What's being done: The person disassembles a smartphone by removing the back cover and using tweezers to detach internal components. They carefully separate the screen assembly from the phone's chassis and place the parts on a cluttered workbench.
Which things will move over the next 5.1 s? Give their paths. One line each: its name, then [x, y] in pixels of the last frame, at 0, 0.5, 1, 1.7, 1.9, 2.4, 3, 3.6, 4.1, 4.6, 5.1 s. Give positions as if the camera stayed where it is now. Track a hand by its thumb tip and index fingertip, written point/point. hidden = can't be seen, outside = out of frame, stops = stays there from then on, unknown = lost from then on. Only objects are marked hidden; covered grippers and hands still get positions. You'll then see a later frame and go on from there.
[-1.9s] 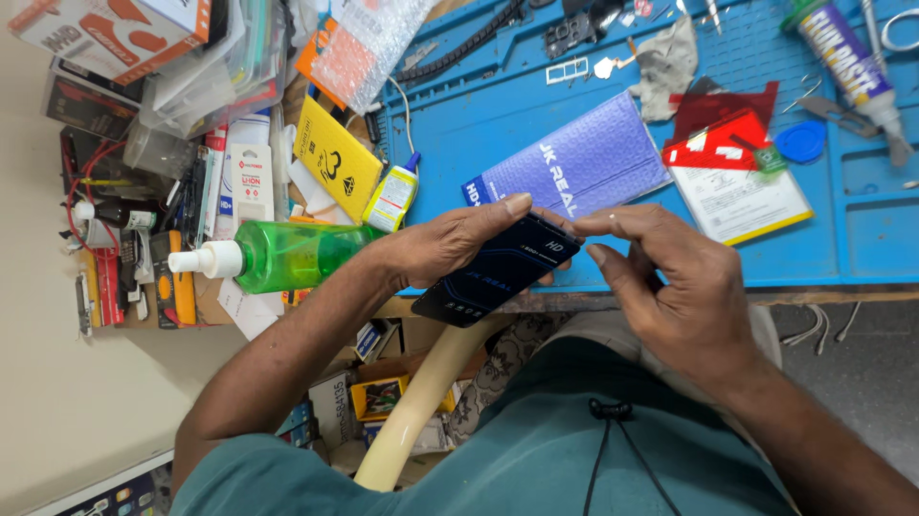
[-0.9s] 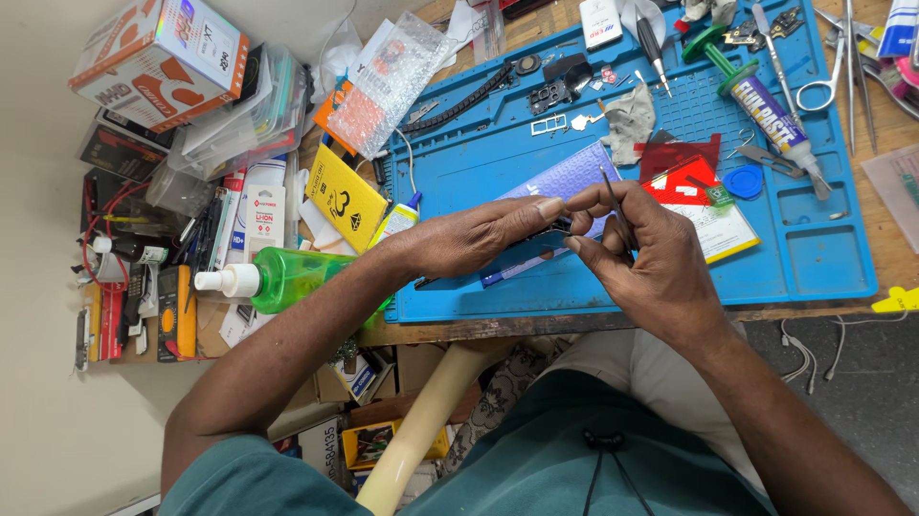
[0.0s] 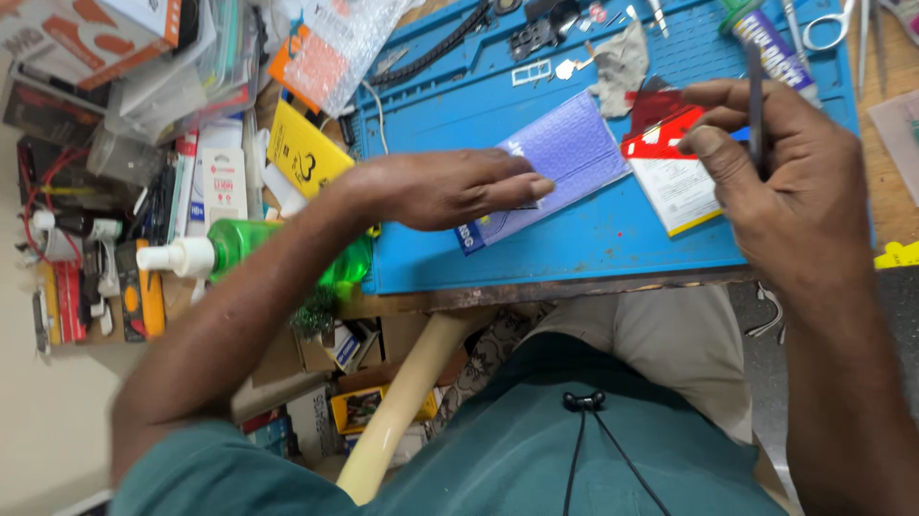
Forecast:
phone chassis with grey and black inner plate: [503, 209] [507, 203] [419, 178] [503, 178] [500, 166] [474, 165] [458, 155] [464, 172] [437, 180] [328, 178] [351, 81]
phone display panel with orange flex cable: hidden hidden [426, 186] [505, 206] [505, 193] [487, 197] [490, 184] [503, 187] [501, 207] [481, 204] [499, 147]
long metal tweezers: [757, 112] [700, 132] [647, 97] [721, 85] stops
left hand: [539, 189]/[536, 188] [551, 208]/[490, 186] [536, 170]/[480, 199] [524, 209]/[522, 142] [511, 194]/[525, 116] [441, 209]/[499, 93] [403, 237]/[469, 85] [421, 263]/[473, 98] [384, 284]/[443, 92] [261, 263]/[310, 95] [247, 110]/[240, 64]
right hand: [691, 136]/[695, 95] [668, 165]/[669, 126] [682, 159]/[672, 97] [596, 205]/[586, 156] [554, 215]/[538, 171] [543, 221]/[527, 177] [544, 222]/[530, 176] [530, 256]/[580, 96] [514, 258]/[560, 131] [524, 266]/[563, 149] [557, 235]/[625, 102]

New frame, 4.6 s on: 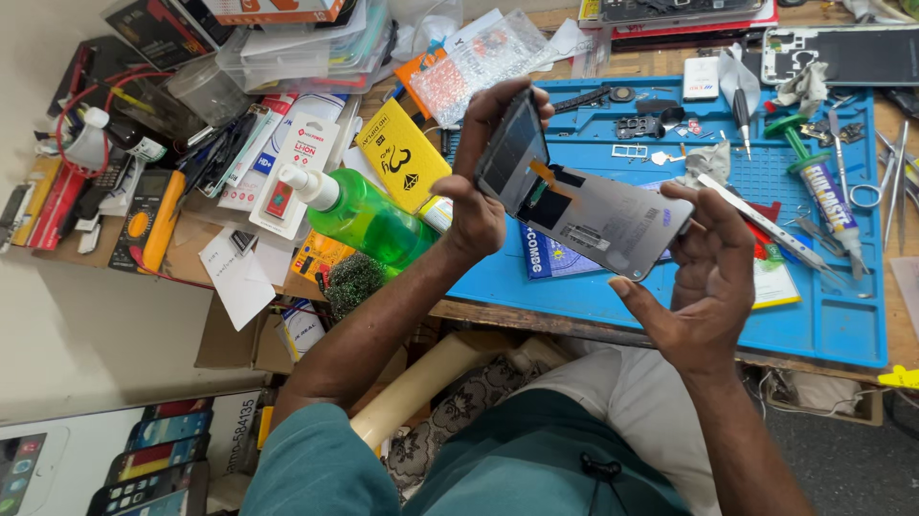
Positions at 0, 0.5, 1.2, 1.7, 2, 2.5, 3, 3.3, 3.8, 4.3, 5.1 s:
phone chassis with grey and black inner plate: [514, 151] [480, 100] [478, 95] [484, 100] [494, 108] [527, 144] [563, 189] [566, 185] [457, 222] [461, 250] [459, 261]
phone display panel with orange flex cable: [603, 221] [612, 189] [669, 218] [677, 230] [670, 241] [646, 240] [677, 252] [663, 240] [620, 223] [670, 213] [602, 211]
left hand: [433, 191]/[519, 89] [388, 81]/[394, 45] [377, 81]/[446, 23] [388, 82]/[451, 28] [401, 79]/[471, 36] [460, 93]/[533, 93] [505, 91]/[611, 109] [501, 100]/[598, 116] [383, 160]/[467, 145] [403, 187]/[484, 185] [408, 196]/[482, 196]
right hand: [612, 281]/[700, 198] [639, 268]/[732, 188] [702, 291]/[799, 200] [711, 301]/[785, 220] [707, 305]/[772, 219] [690, 316]/[730, 231] [719, 306]/[752, 223] [721, 245]/[730, 210] [622, 269]/[629, 196] [676, 268]/[684, 177] [690, 206]/[698, 160]

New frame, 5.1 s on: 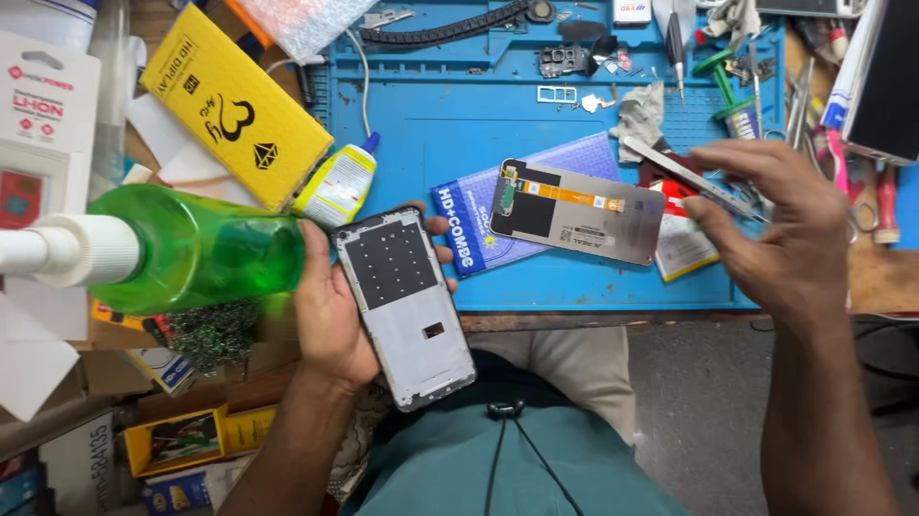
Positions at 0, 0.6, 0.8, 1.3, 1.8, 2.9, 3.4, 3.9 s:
phone chassis with grey and black inner plate: [405, 308] [422, 316] [418, 314] [418, 314] [420, 314] [416, 307] [439, 320] [420, 327]
left hand: [303, 220]/[419, 209] [321, 222]/[441, 219] [319, 217]/[441, 214] [322, 218]/[441, 216] [323, 220]/[441, 218] [326, 212]/[432, 207] [362, 228]/[445, 224] [344, 232]/[430, 223]
right hand: [679, 215]/[698, 164] [525, 287]/[532, 198] [539, 283]/[559, 192] [622, 324]/[646, 241] [555, 296]/[590, 215] [586, 315]/[636, 238] [525, 276]/[518, 235] [536, 248]/[523, 222]

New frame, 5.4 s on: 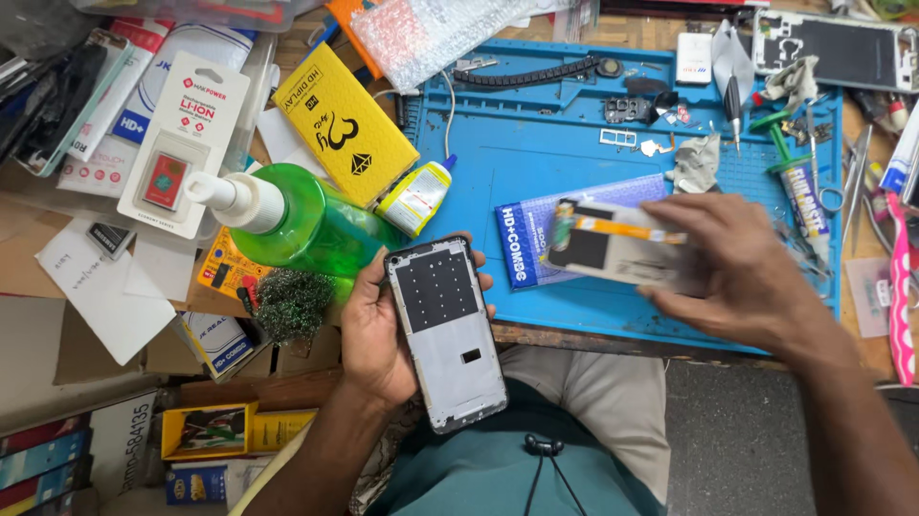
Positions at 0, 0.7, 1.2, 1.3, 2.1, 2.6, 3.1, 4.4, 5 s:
phone chassis with grey and black inner plate: [445, 334] [452, 318] [480, 313] [479, 312] [465, 281] [470, 274] [465, 270] [479, 279] [478, 285]
phone display panel with orange flex cable: [629, 245] [598, 238] [594, 254] stops
left hand: [382, 249]/[462, 238] [387, 235]/[472, 230] [412, 234]/[482, 225] [410, 233]/[480, 225] [391, 228]/[454, 214] [389, 228]/[455, 208] [389, 229]/[454, 207] [404, 224]/[468, 203] [406, 226]/[472, 206]
right hand: [653, 292]/[653, 202] [628, 291]/[620, 214] [582, 265]/[577, 242] [566, 260]/[562, 244] [552, 288]/[546, 277] [565, 362]/[556, 343] [527, 389]/[512, 355] [503, 361]/[475, 313] unknown

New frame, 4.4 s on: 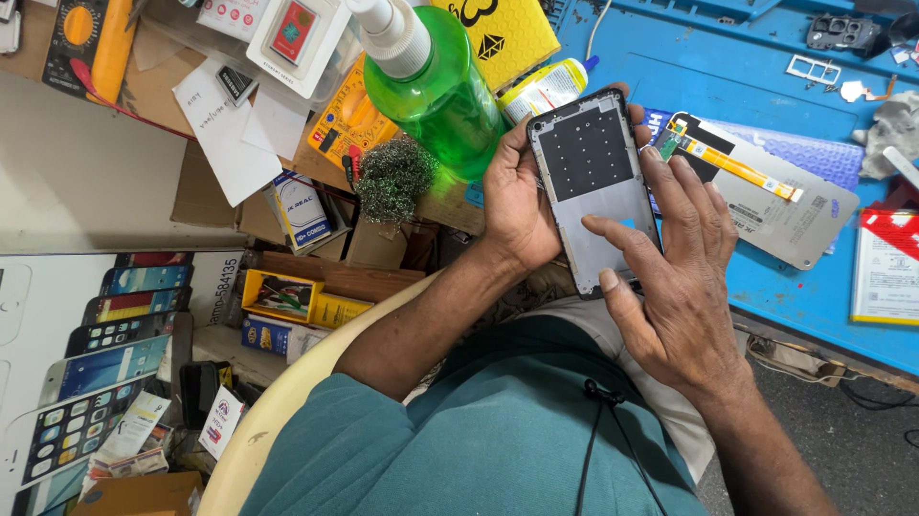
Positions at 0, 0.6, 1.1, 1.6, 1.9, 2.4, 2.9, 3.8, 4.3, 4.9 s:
phone chassis with grey and black inner plate: [596, 193] [594, 199] [606, 201] [607, 199] [604, 202] [600, 205] [596, 198] [574, 219] [540, 256] [530, 255]
phone display panel with orange flex cable: [755, 191] [755, 191] [755, 191] [755, 191] [755, 191] [755, 191] [755, 191] [755, 191] [753, 196] [734, 158]
long metal tweezers: [905, 168] hidden hidden hidden [848, 235] [683, 272] [689, 283] outside outside outside
purple JK REAL bubble sleeve: [750, 175] [750, 175] [750, 175] [750, 175] [750, 175] [750, 175] [750, 175] [750, 175] [750, 175] [724, 158]
left hand: [530, 117]/[611, 103] [533, 118]/[615, 106] [541, 114]/[627, 102] [541, 114]/[626, 102] [540, 119]/[626, 103] [539, 121]/[623, 115] [538, 120]/[620, 112] [507, 136]/[597, 123] [472, 171]/[563, 157] [463, 174]/[547, 159]

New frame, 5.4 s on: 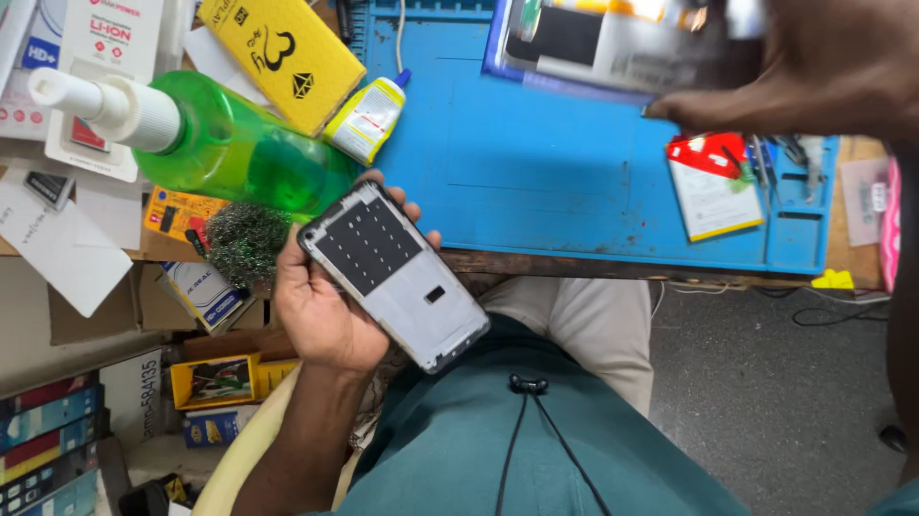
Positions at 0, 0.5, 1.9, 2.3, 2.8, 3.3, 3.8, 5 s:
phone chassis with grey and black inner plate: [393, 277] [410, 262] [420, 226] [434, 230] [449, 240] [457, 242] [422, 229] [414, 218]
phone display panel with orange flex cable: [632, 32] outside [564, 175] [564, 175] [570, 176] [602, 169] [556, 168] [556, 168]
purple JK REAL bubble sleeve: [620, 40] outside [576, 161] stops
left hand: [295, 223]/[372, 176] [300, 201]/[379, 148] [323, 161]/[401, 116] [343, 160]/[418, 122] [361, 165]/[438, 128] [366, 167]/[441, 128] [321, 159]/[403, 120] [327, 147]/[405, 122]
right hand: [662, 121]/[658, 13] [885, 40]/outside [748, 135]/[734, 104] [674, 235]/[715, 149] [642, 244]/[695, 110] [655, 242]/[783, 62] [697, 212]/[761, 128] [692, 229]/[739, 182]

